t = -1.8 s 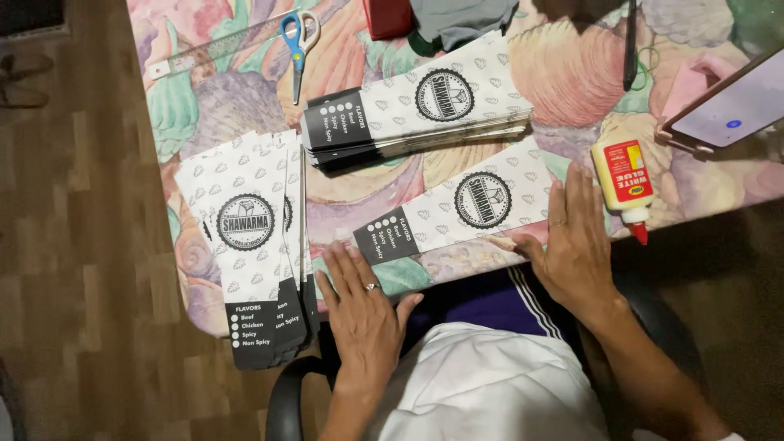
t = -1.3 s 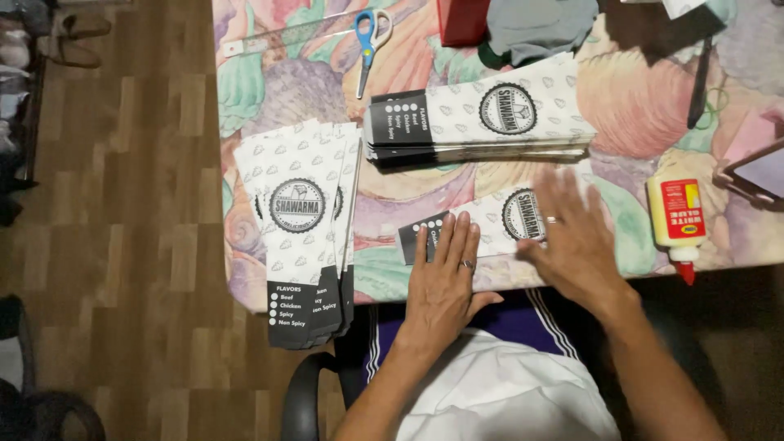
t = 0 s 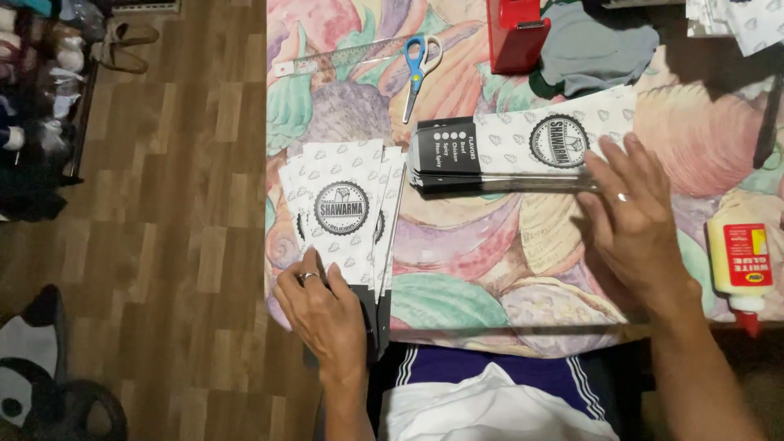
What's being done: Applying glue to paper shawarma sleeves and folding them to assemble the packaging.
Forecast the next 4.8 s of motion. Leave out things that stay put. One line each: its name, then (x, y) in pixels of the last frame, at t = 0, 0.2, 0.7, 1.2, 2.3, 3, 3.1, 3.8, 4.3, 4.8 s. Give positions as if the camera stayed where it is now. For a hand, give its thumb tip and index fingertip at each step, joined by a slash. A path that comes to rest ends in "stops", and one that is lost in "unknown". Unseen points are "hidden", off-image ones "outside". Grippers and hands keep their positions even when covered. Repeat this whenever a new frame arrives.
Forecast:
white glue bottle with red cap: (742, 263) (742, 263) (742, 263) (734, 263) (768, 305) (580, 292) (561, 291) (765, 266) (759, 272) (759, 272)
printed paper shawarma sleeve: (529, 143) (530, 153) (558, 256) (557, 256) (573, 260) (563, 244) (563, 241) (562, 257) (558, 258) (551, 255)
left hand: (330, 264)/(310, 250) (353, 246)/(340, 231) (524, 291)/(522, 269) (518, 286)/(515, 271) (502, 250)/(492, 251) (499, 234)/(493, 239) (499, 232)/(493, 238) (520, 288)/(517, 271) (528, 319)/(541, 284) (472, 328)/(432, 287)
right hand: (585, 193)/(587, 157) (598, 197)/(565, 172) (599, 293)/(592, 269) (707, 275)/(744, 259) (750, 301)/outside (572, 304)/(600, 289) (543, 304)/(571, 285) outside (539, 327)/(563, 275) (610, 325)/(670, 268)

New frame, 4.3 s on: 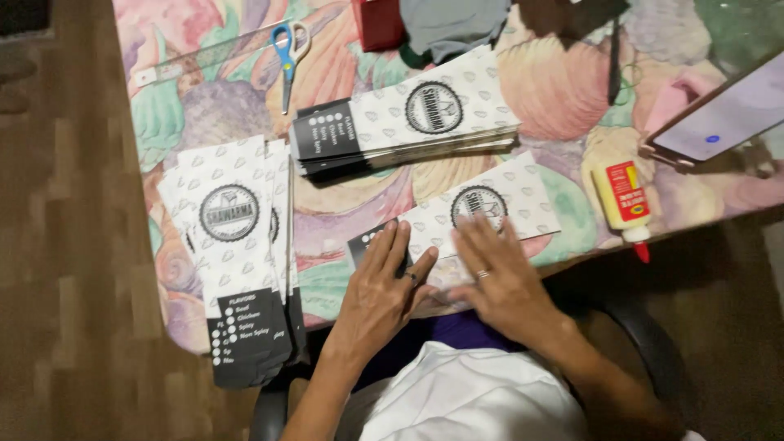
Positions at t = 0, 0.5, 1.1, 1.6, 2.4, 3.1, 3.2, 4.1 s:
white glue bottle with red cap: (624, 198) (624, 198) (624, 198) (624, 198) (658, 205) (610, 220) (626, 219) (447, 247)
printed paper shawarma sleeve: (453, 220) (449, 219) (445, 285) (237, 260) stops
printed paper shawarma sleeve: (404, 115) (404, 115) (403, 111) (440, 210) (442, 217) (453, 209) (453, 210) (442, 197)
left hand: (434, 284)/(436, 248) (386, 306)/(338, 274) (407, 318)/(426, 281) (224, 283)/(198, 272) (403, 253)/(409, 242) (396, 219)/(388, 224) (397, 218)/(389, 224) (385, 202)/(382, 218)
right hand: (447, 291)/(454, 236) (512, 274)/(549, 209) (446, 146)/(435, 97) (484, 228)/(458, 219) (666, 203)/(718, 177) (605, 220)/(649, 204) (622, 217)/(659, 206) (448, 255)/(460, 233)

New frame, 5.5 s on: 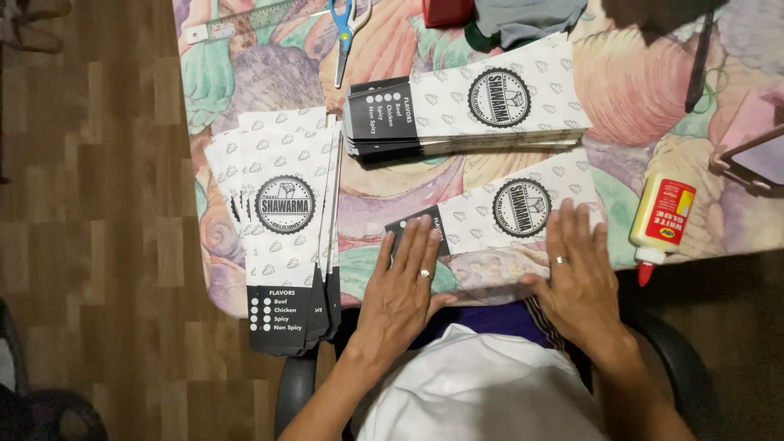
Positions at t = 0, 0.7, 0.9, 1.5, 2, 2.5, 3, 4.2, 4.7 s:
white glue bottle with red cap: (663, 218) (663, 218) (663, 218) (663, 218) (658, 215) (684, 241) (681, 238) (462, 263) (690, 217)
printed paper shawarma sleeve: (494, 216) (485, 233) (479, 275) (284, 223) (293, 225) stops
printed paper shawarma sleeve: (468, 103) (468, 103) (468, 103) (485, 170) (495, 222) (508, 218) (506, 217) (502, 207) (501, 222)
left hand: (459, 296)/(437, 232) (457, 280)/(471, 247) (458, 304)/(454, 302) (330, 240)/(309, 226) (467, 262)/(461, 239) (447, 229)/(442, 232) (445, 224)/(439, 225) (440, 211)/(441, 214) (467, 251)/(459, 248)
right hand: (516, 280)/(552, 211) (569, 230)/(603, 193) (624, 159)/(619, 134) (544, 210)/(507, 181) (638, 225)/(683, 215) (682, 246)/(723, 240) (674, 239)/(716, 233) (437, 278)/(460, 252) (705, 206)/(725, 192)

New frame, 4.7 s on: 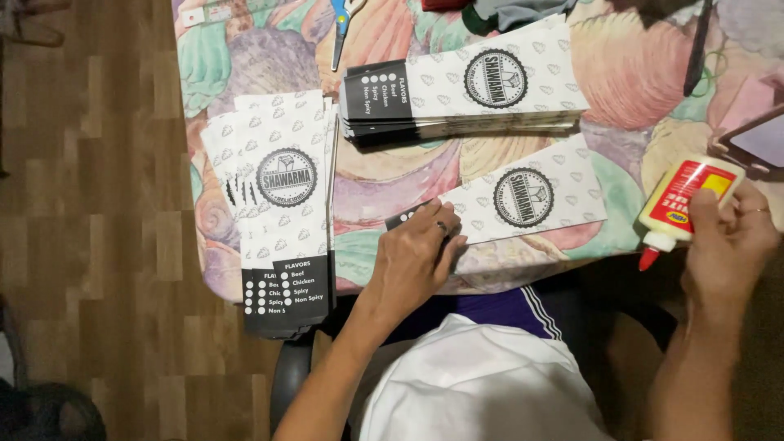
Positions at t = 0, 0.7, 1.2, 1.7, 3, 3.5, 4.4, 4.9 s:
white glue bottle with red cap: (687, 203) (675, 207) (675, 207) (675, 207) (683, 230) (674, 225) (524, 238) (498, 235)
printed paper shawarma sleeve: (496, 205) (493, 206) (492, 211) (330, 214) (293, 214) stops
printed paper shawarma sleeve: (464, 85) (464, 85) (464, 85) (463, 87) (506, 203) (506, 201) (500, 189) (501, 189)
left hand: (462, 233)/(454, 231) (451, 278)/(445, 231) (477, 274)/(478, 224) (300, 250)/(270, 225) (450, 213)/(444, 216) (447, 208)/(441, 208) (436, 193)/(438, 198) (444, 201)/(444, 203)
right hand: (702, 192)/(722, 177) (530, 259)/(571, 201) (575, 202)/(605, 159) (489, 134)/(489, 88) (671, 232)/(725, 220) (663, 226)/(710, 223) (510, 251)/(538, 232) (499, 250)/(522, 222)

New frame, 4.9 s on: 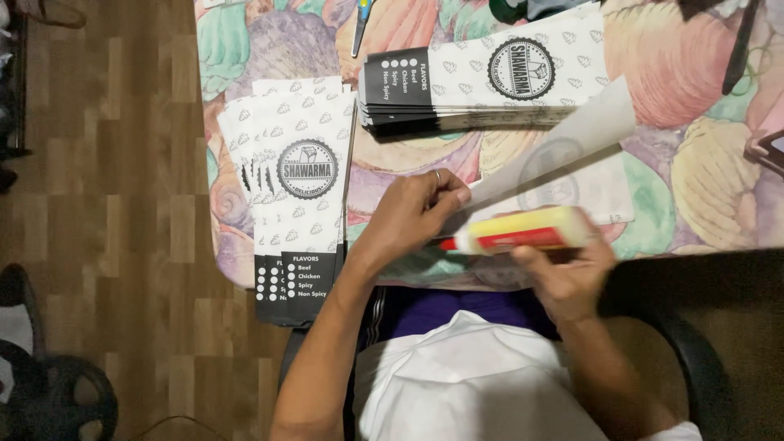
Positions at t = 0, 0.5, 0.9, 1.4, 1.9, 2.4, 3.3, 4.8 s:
white glue bottle with red cap: (517, 233) (712, 199) (712, 205) (712, 205) (712, 205) (712, 205) (725, 252) (498, 234)
printed paper shawarma sleeve: (523, 186) (522, 202) (518, 201) (517, 205) (469, 262) (296, 207) stops
printed paper shawarma sleeve: (490, 72) (490, 72) (490, 72) (490, 72) (486, 82) (515, 207) (529, 206) (521, 188)
left hand: (463, 196)/(463, 198) (482, 251)/(497, 225) (474, 261)/(491, 236) (491, 269)/(476, 228) (425, 284)/(425, 250) (295, 226)/(271, 211) (468, 206)/(456, 209) (459, 178)/(453, 188)
right hand: (517, 249)/(542, 221) (727, 197)/(767, 172) (513, 278)/(537, 216) (607, 221)/(648, 178) (519, 126)/(511, 92) (540, 254)/(541, 218) (705, 252)/outside (502, 250)/(523, 230)

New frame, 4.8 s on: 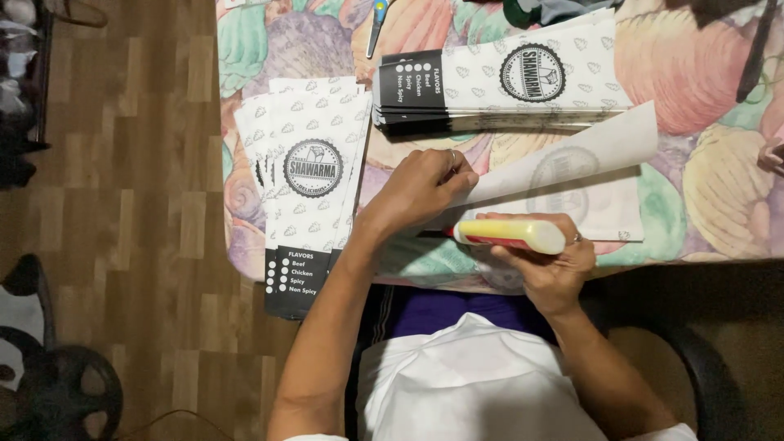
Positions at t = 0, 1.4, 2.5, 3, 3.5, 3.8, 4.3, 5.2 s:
white glue bottle with red cap: (508, 233) (707, 201) (707, 201) (701, 194) (749, 222) (659, 231) (721, 232) (501, 233)
printed paper shawarma sleeve: (533, 187) (532, 206) (302, 207) (311, 199) stops
printed paper shawarma sleeve: (501, 77) (501, 77) (510, 127) (511, 199) (524, 200) (525, 200) (523, 199) (513, 183)
left hand: (471, 176)/(464, 186) (452, 265)/(464, 233) (276, 233)/(253, 217) (480, 236)/(477, 213) (463, 207)/(460, 203) (462, 196)/(451, 198) (462, 195)/(450, 200) (453, 179)/(451, 188)
right hand: (512, 249)/(534, 229) (595, 273)/(643, 226) (538, 155)/(539, 135) (684, 210)/(739, 176) (743, 230)/(778, 217) (647, 233)/(680, 225) (707, 232)/(765, 225) (490, 246)/(516, 230)

